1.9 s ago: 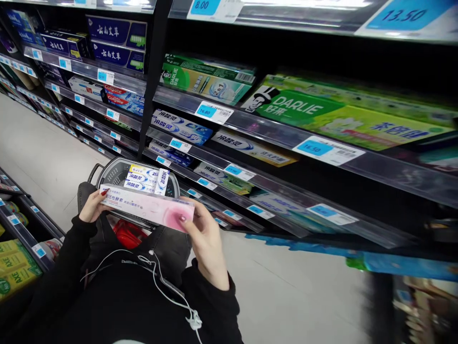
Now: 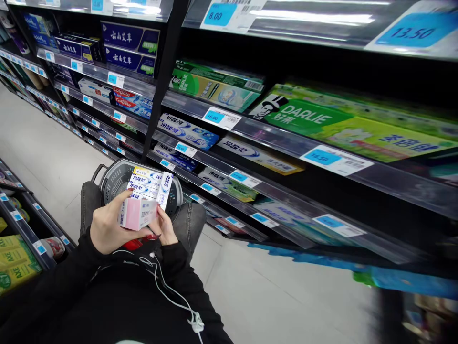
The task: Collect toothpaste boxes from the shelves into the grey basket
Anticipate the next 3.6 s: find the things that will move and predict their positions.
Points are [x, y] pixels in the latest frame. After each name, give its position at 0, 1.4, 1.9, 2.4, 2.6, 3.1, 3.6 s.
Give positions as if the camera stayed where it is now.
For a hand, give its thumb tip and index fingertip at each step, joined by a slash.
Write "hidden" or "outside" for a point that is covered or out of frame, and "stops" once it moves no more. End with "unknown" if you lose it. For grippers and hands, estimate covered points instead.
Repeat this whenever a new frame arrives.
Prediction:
pink and white toothpaste box: [140, 212] [137, 213] [143, 222] [151, 182] [157, 181] stops
left hand: [148, 227]/[131, 192] [102, 191]/[121, 214] [125, 224]/[137, 225] [150, 195]/[141, 188] [155, 191]/[147, 185] stops
right hand: [155, 204]/[148, 200] [164, 225]/[164, 209] [167, 223]/[163, 204] [172, 207]/[177, 201] [160, 200]/[166, 188] stops

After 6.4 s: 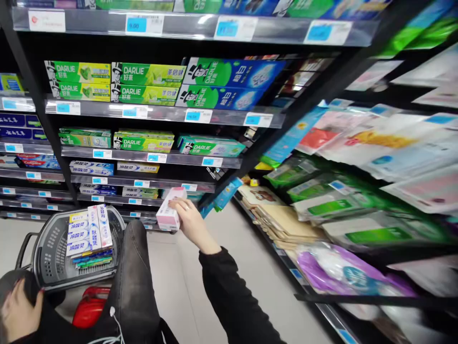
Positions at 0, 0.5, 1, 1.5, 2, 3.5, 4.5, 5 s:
pink and white toothpaste box: [172, 208] [130, 286] [121, 317] [112, 286] [102, 272] outside [59, 274] [89, 268]
right hand: [176, 211]/[164, 205] [144, 298]/[137, 274] [144, 314]/[138, 279] [149, 282]/[134, 255] [137, 258]/[136, 253] [155, 285]/[141, 253] [112, 322]/[100, 264] [126, 282]/[129, 248]

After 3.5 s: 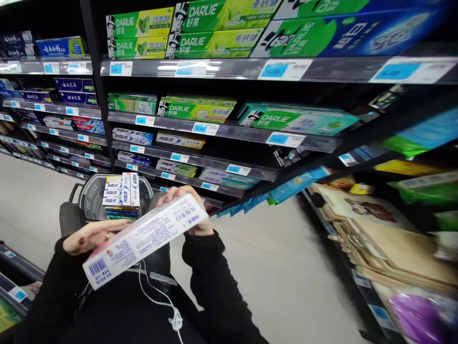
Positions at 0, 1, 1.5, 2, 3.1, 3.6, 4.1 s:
pink and white toothpaste box: [146, 239] [109, 195] [128, 198] [144, 213] [121, 203] [117, 212] [125, 196]
left hand: [82, 241]/[128, 222] [94, 195]/[102, 173] [99, 204]/[94, 182] [101, 218]/[94, 198] [95, 192]/[99, 189] [98, 191]/[109, 191] [90, 194]/[95, 191]
right hand: [181, 215]/[173, 196] [144, 227]/[136, 200] [156, 214]/[161, 196] [175, 224]/[179, 201] [122, 216]/[141, 185] [109, 228]/[128, 196] [160, 190]/[158, 183]

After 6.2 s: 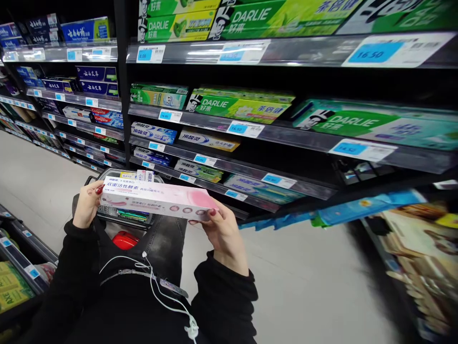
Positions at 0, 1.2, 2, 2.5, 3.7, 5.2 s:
pink and white toothpaste box: [159, 200] [151, 206] [163, 239] [156, 215] [128, 181] [134, 186]
left hand: [104, 186]/[113, 184] [105, 207]/[110, 186] [90, 241]/[92, 217] [101, 220]/[103, 194] [132, 189]/[124, 187] [126, 179]/[123, 175]
right hand: [208, 208]/[193, 199] [196, 213]/[188, 197] [213, 257]/[223, 240] [191, 229]/[193, 206] [145, 194]/[152, 187] [146, 194]/[154, 187]

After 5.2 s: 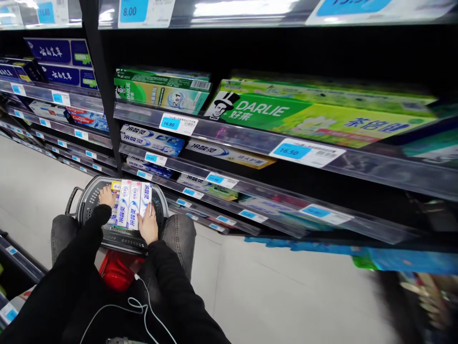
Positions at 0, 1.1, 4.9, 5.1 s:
pink and white toothpaste box: hidden hidden [392, 197] [349, 246]
left hand: [115, 194]/[112, 187] [128, 184]/[128, 178] unknown
right hand: [139, 214]/[149, 203] [140, 214]/[148, 203] [348, 193]/[337, 182] [316, 237]/[289, 216]

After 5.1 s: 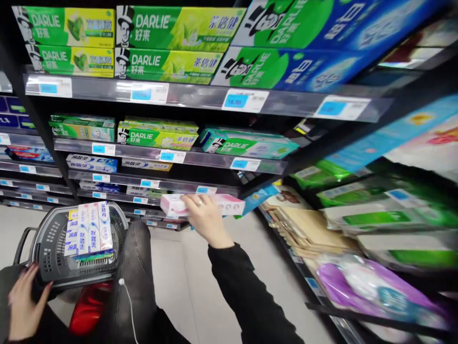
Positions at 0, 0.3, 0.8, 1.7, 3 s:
pink and white toothpaste box: [203, 204] [137, 256] [94, 273] [94, 270] [106, 258]
right hand: [192, 205]/[179, 197] [136, 254]/[116, 249] [121, 268]/[111, 258] [126, 281]/[131, 254] [137, 268]/[142, 244]

